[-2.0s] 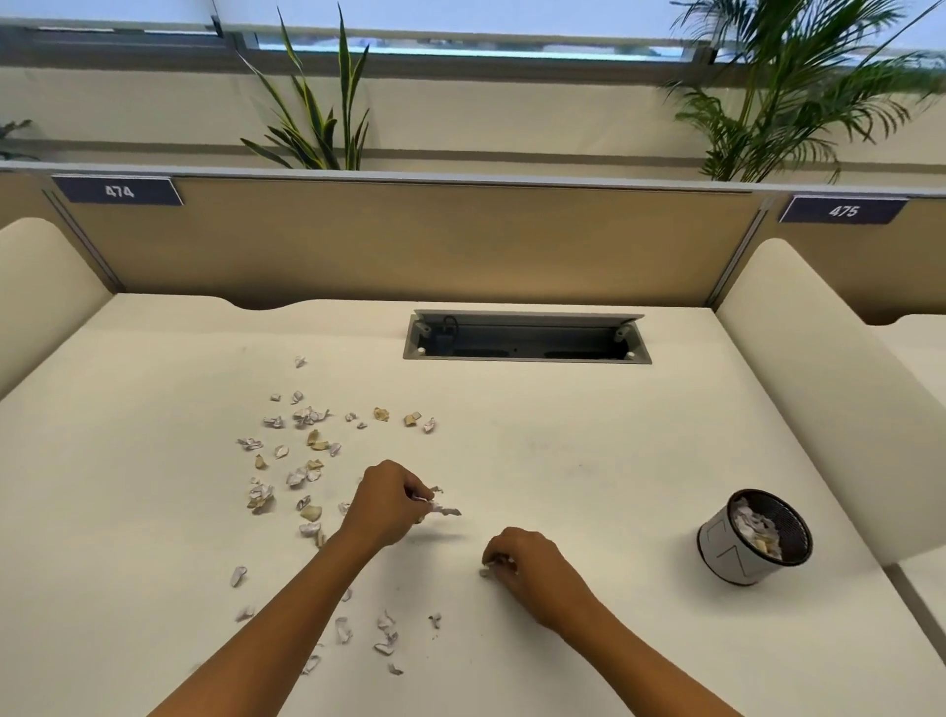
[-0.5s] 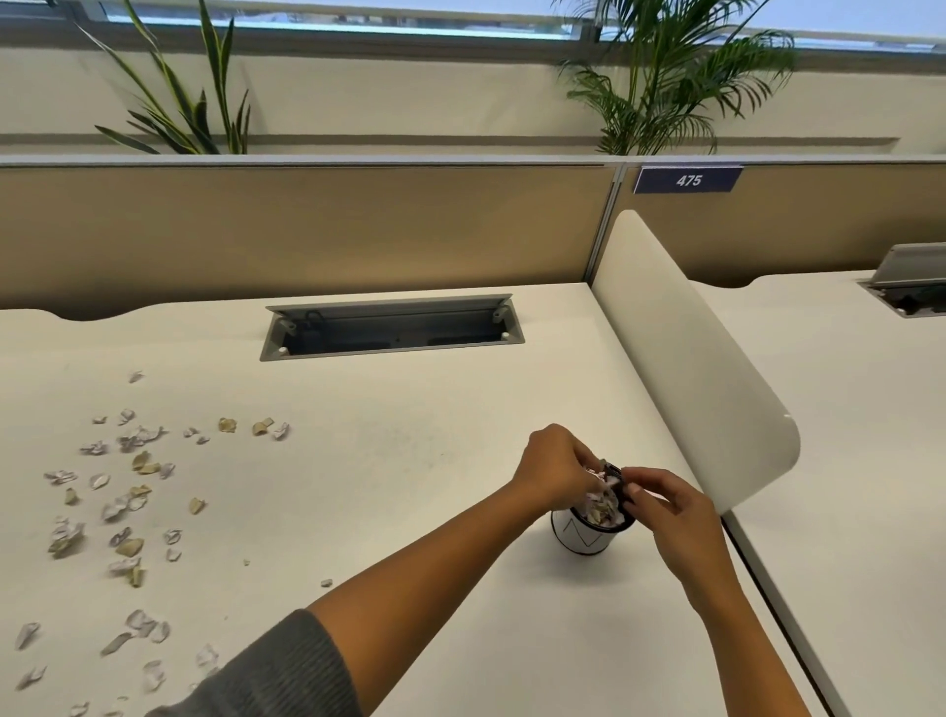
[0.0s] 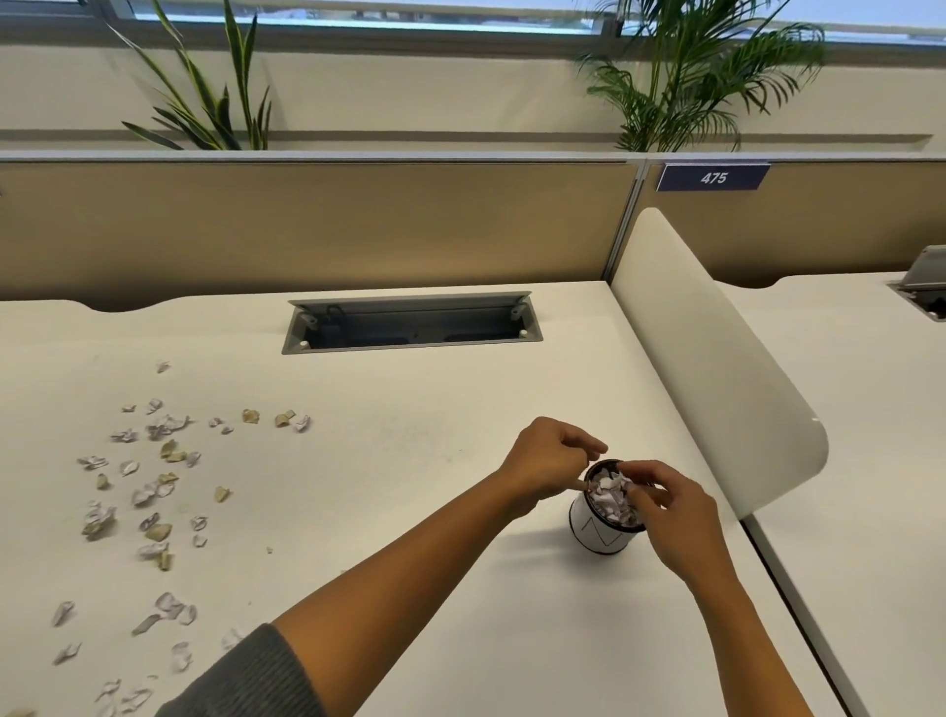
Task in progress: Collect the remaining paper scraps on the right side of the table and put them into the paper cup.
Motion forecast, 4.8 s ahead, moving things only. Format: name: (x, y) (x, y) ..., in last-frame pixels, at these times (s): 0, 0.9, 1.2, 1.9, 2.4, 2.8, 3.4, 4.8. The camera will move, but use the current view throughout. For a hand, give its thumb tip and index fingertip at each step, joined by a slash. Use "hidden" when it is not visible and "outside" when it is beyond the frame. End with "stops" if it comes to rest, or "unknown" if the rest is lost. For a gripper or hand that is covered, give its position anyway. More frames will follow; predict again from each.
handful of white and tan paper scraps: (155, 512) (155, 512) (157, 523) (161, 548) (136, 538) (105, 531) (203, 541) (443, 520)
left hand: (569, 465)/(603, 457) (307, 490)/(317, 470) (191, 480)/(185, 438) (155, 542)/(170, 509) (133, 512)/(137, 509) (104, 521)/(102, 514) (157, 521)/(157, 516) (348, 564)/(330, 499)
right hand: (630, 488)/(616, 473) (584, 467)/(576, 460) (496, 467)/(486, 456) (320, 497)/(309, 492) (177, 545)/(196, 491) (140, 578)/(132, 548) (228, 522)/(217, 518) (461, 487)/(451, 475)

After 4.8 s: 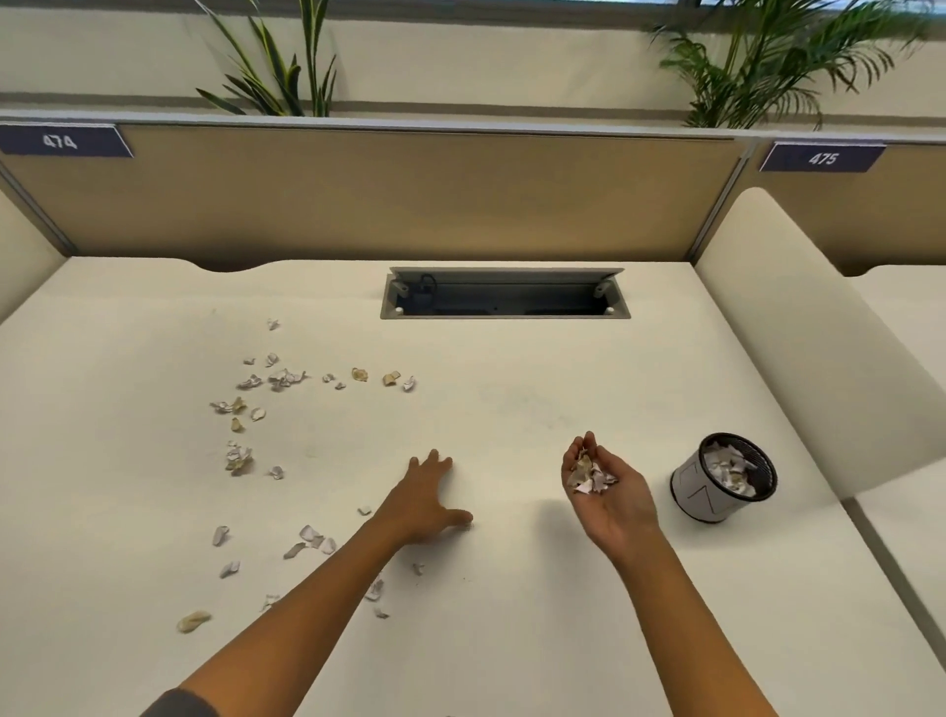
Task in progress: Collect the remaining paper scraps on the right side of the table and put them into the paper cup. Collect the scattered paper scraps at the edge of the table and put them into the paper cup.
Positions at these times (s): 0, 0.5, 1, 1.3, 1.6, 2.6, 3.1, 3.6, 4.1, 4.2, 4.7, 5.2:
handful of white and tan paper scraps: (588, 475) (772, 449) (731, 467) (721, 464) (721, 464) (721, 464) hidden hidden hidden hidden hidden hidden
handful of white paper scraps: (313, 544) (313, 544) (313, 544) (313, 544) (313, 544) (313, 544) (278, 593) (274, 586) (268, 593) (253, 600) (220, 603) (325, 542)
left hand: (471, 512)/(446, 454) (465, 528)/(450, 453) (464, 528)/(450, 453) (465, 528)/(450, 453) (465, 530)/(450, 455) (354, 561)/(349, 514) (299, 601)/(313, 559) (266, 592)/(283, 586) (252, 566)/(263, 556) (241, 563)/(248, 554) (233, 575)/(236, 565) (273, 556)/(277, 550)
right hand: (587, 449)/(582, 436) (780, 431)/(758, 411) (734, 459)/(727, 452) (727, 469)/(713, 463) (747, 448)/(735, 442) (451, 530)/(451, 516) (346, 605)/(348, 563) (356, 545)/(348, 551) (353, 521)/(342, 527) (319, 555)/(320, 551) (262, 616)/(260, 602) (345, 530)/(336, 531)

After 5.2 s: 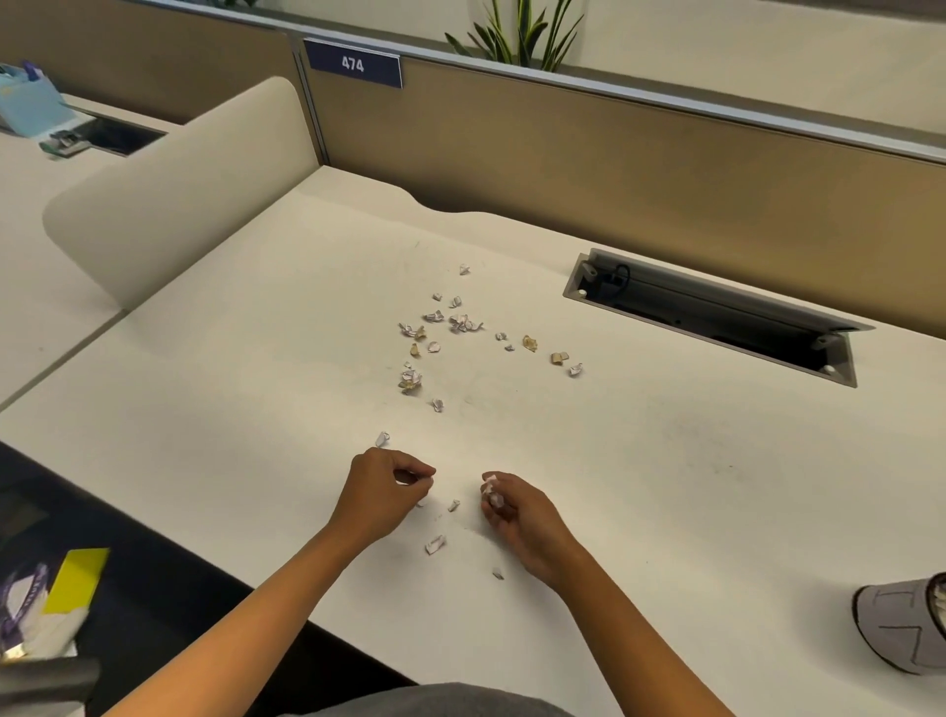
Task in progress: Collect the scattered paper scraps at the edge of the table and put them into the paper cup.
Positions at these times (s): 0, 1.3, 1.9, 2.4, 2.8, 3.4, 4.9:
handful of white paper scraps: (492, 492) (725, 536) outside outside outside outside hidden
clump of crumpled paper scraps: (409, 380) (409, 380) (409, 380) (409, 380) (409, 380) (433, 401) (415, 367)
left hand: (428, 479)/(432, 475) (574, 502)/(578, 461) (573, 517)/(578, 466) (566, 511)/(577, 473) (494, 425)/(492, 398) (428, 405)/(439, 392) (423, 364)/(428, 362)
right hand: (490, 484)/(481, 481) (730, 519)/(714, 498) outside outside (834, 509)/(809, 493) (652, 473)/(637, 464) (455, 340)/(466, 310)

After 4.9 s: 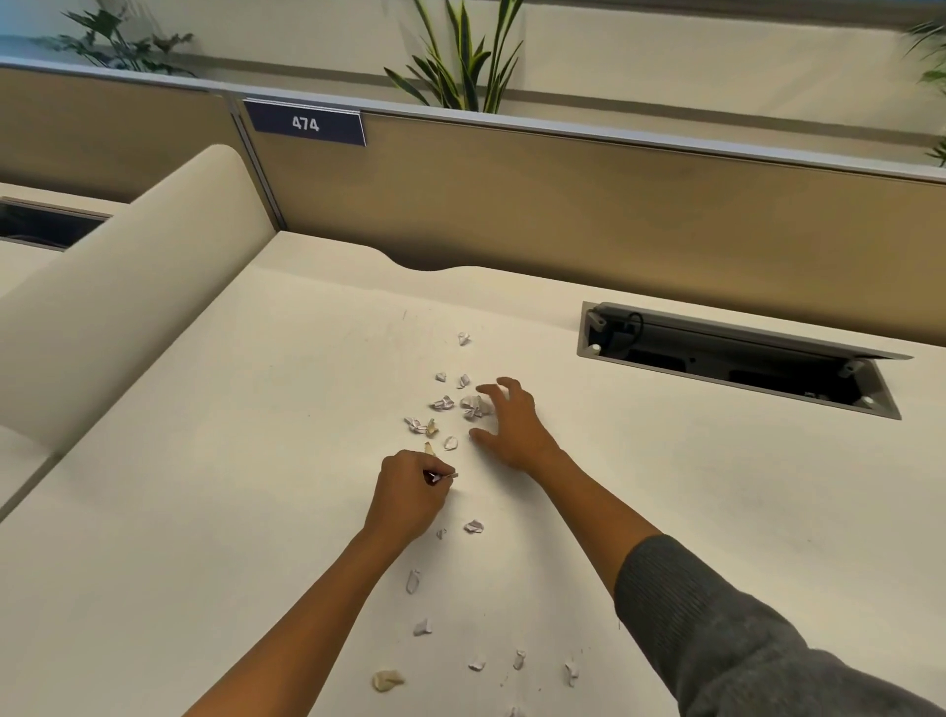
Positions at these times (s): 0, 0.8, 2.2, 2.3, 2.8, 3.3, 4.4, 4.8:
clump of crumpled paper scraps: (436, 476) (485, 505) (944, 679) outside outside outside stops
small bunch of paper scraps: hidden (544, 493) outside outside hidden hidden hidden hidden
left hand: (447, 477)/(453, 472) (502, 509)/(509, 505) outside outside outside outside (534, 565)/(538, 518) (470, 598)/(474, 551)
right hand: (475, 432)/(479, 393) (561, 499)/(543, 498) outside outside outside outside (803, 623)/(791, 594) (646, 606)/(641, 553)

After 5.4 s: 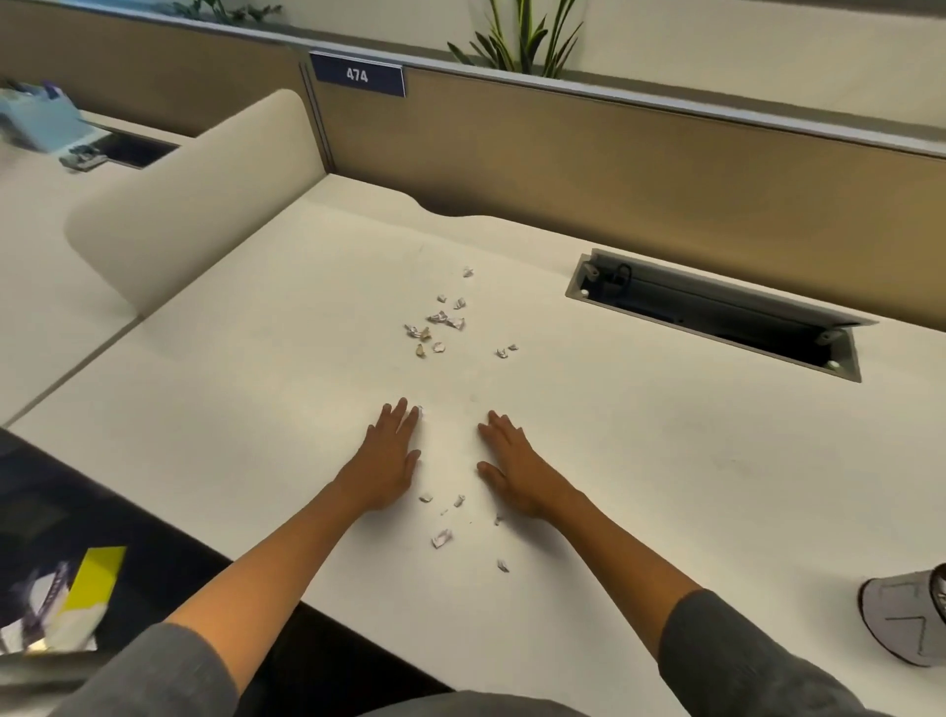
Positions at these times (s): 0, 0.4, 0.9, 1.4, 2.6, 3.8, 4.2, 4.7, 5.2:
handful of mixed paper scraps: (443, 510) (415, 495) (447, 521) (485, 526) (555, 497) (567, 509) (585, 515) (592, 519) (581, 528)
left hand: (415, 447)/(415, 407) (408, 451)/(415, 418) (349, 512)/(389, 469) (393, 497)/(389, 512) (432, 428)/(427, 396) (427, 517)/(435, 527) (504, 509)/(520, 498) (505, 555)/(505, 551) (540, 527)/(548, 527)
right hand: (479, 463)/(483, 423) (427, 531)/(418, 492) (470, 546)/(449, 541) (498, 522)/(484, 528) (548, 480)/(539, 477) (552, 484)/(546, 480) (570, 488)/(564, 484) (574, 492)/(569, 488) (571, 503)/(557, 497)

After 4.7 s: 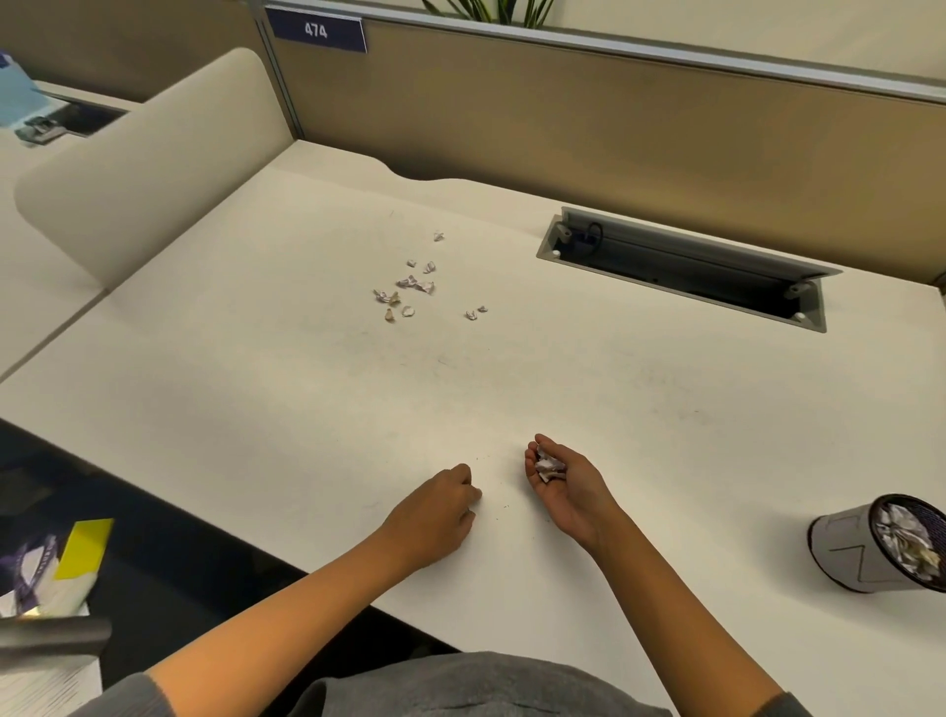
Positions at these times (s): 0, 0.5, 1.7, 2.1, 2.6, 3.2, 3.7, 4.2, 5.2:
handful of mixed paper scraps: (550, 467) (539, 476) (786, 490) outside (918, 538) (918, 538) (918, 538) (918, 538) hidden
left hand: (469, 505)/(471, 502) (500, 476)/(509, 477) (594, 469)/(570, 391) (587, 477)/(571, 390) (586, 476)/(572, 390) (567, 473)/(572, 396) (542, 416)/(544, 392) (439, 358)/(450, 336) (391, 307)/(408, 312)
right hand: (536, 444)/(531, 440) (532, 454)/(519, 449) (788, 472)/(794, 457) outside outside (911, 534)/(891, 519) (842, 454)/(825, 438) (579, 364)/(568, 354) (444, 321)/(439, 306)

